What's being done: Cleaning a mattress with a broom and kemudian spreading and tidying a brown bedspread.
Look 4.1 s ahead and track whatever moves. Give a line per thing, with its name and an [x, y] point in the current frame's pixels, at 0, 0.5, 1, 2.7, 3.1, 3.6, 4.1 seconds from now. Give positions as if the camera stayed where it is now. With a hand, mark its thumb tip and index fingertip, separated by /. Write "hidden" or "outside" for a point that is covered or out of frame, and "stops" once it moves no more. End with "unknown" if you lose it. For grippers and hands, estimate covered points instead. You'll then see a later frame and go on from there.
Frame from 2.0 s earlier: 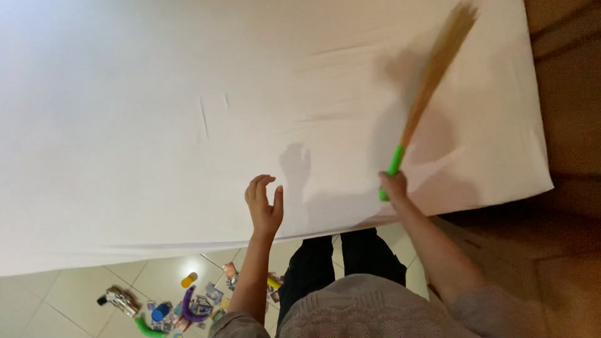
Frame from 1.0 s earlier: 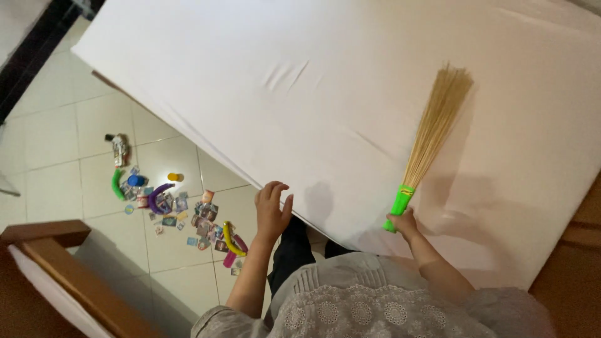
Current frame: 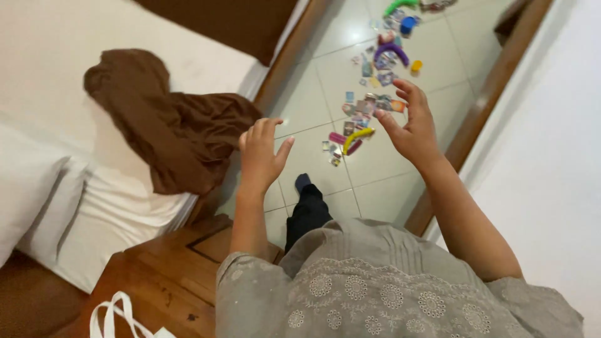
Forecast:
brown bedspread: [169, 127] [176, 119] [187, 123] [412, 140] [466, 148] [483, 166] [484, 73]
left hand: [292, 140]/[280, 121] [204, 154]/[182, 152] [196, 174]/[171, 182] [265, 10]/[271, 8] outside [424, 3]/outside outside
right hand: [378, 114]/[396, 81] [323, 104]/[330, 80] [286, 105]/[286, 87] outside outside outside outside

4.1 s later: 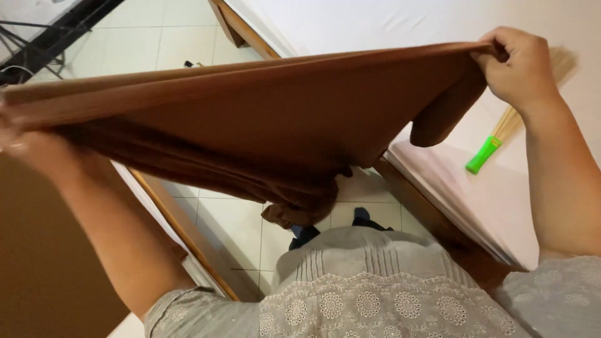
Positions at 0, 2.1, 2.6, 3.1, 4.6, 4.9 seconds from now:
brown bedspread: [282, 127] [285, 135] [297, 160] [321, 169] [386, 131] [346, 171]
left hand: [37, 118]/[28, 97] [163, 196]/[171, 195] [212, 152]/[217, 152] [331, 141]/[334, 116] [325, 155]/[325, 151] [349, 112]/[352, 107]

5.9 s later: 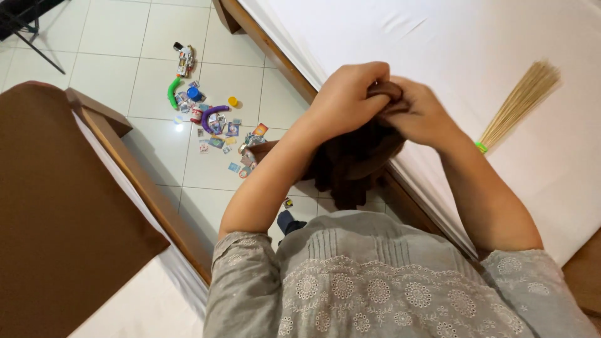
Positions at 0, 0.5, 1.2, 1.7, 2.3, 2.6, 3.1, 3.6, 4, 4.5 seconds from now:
brown bedspread: [357, 155] [388, 135] [358, 142] [346, 146] [367, 161] [407, 133] [380, 162] [409, 141] [405, 145] [410, 143]
left hand: [385, 93]/[376, 87] [276, 156]/[273, 156] [227, 92]/[234, 88] [357, 118]/[350, 106] [393, 106]/[386, 93] [321, 136]/[326, 129] [406, 95]/[403, 89] [316, 102]/[320, 88] [365, 77]/[372, 71] [365, 98]/[375, 87]
right hand: [380, 115]/[373, 87] [477, 48]/[479, 53] [501, 45]/[501, 39] [373, 116]/[362, 104] [402, 90]/[399, 90] [575, 47]/[565, 62] [407, 113]/[411, 79] [583, 82]/[589, 73] [487, 104]/[503, 67] [501, 100]/[498, 92]

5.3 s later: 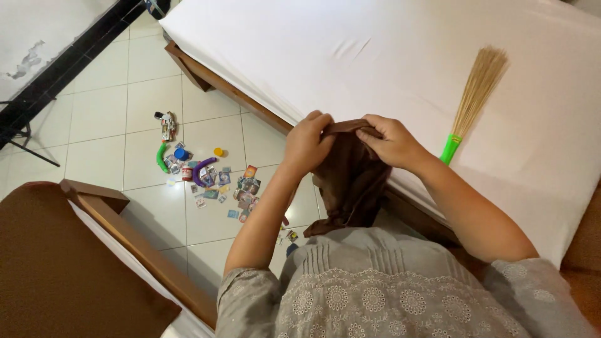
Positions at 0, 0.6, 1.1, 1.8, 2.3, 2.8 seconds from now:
brown bedspread: [350, 178] [349, 161] [336, 182] [346, 192] [350, 199] [348, 202]
left hand: [334, 136]/[331, 132] [221, 186]/[231, 180] [246, 155]/[253, 158] [337, 151]/[340, 152] [342, 168]/[352, 160] [347, 162]/[351, 155]
right hand: [357, 135]/[352, 134] [388, 83]/[379, 87] [397, 90]/[391, 95] [362, 162]/[345, 148] [349, 161]/[353, 156] [349, 160]/[345, 147]

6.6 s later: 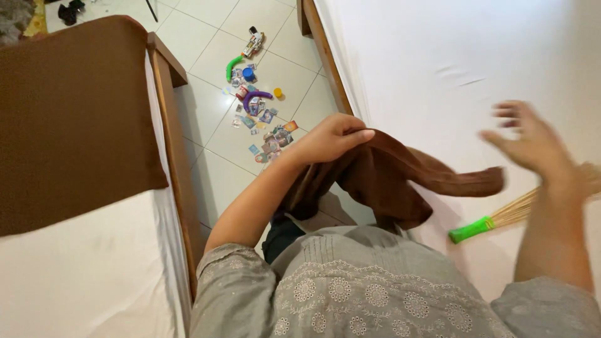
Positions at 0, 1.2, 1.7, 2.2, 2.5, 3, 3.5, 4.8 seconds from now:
brown bedspread: [376, 178] [304, 46] outside outside outside outside outside outside
left hand: [369, 131]/[366, 137] [283, 85]/[278, 70] [276, 38]/[273, 23] outside outside outside outside outside
right hand: [484, 145]/[503, 116] outside unknown

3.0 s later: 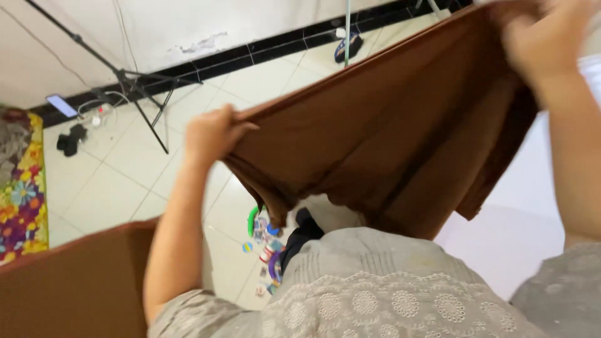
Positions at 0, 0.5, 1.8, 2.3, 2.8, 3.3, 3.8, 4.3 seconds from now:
brown bedspread: [394, 131] [281, 33] outside outside outside outside outside outside
left hand: [237, 120]/[218, 115] outside outside outside outside outside outside outside

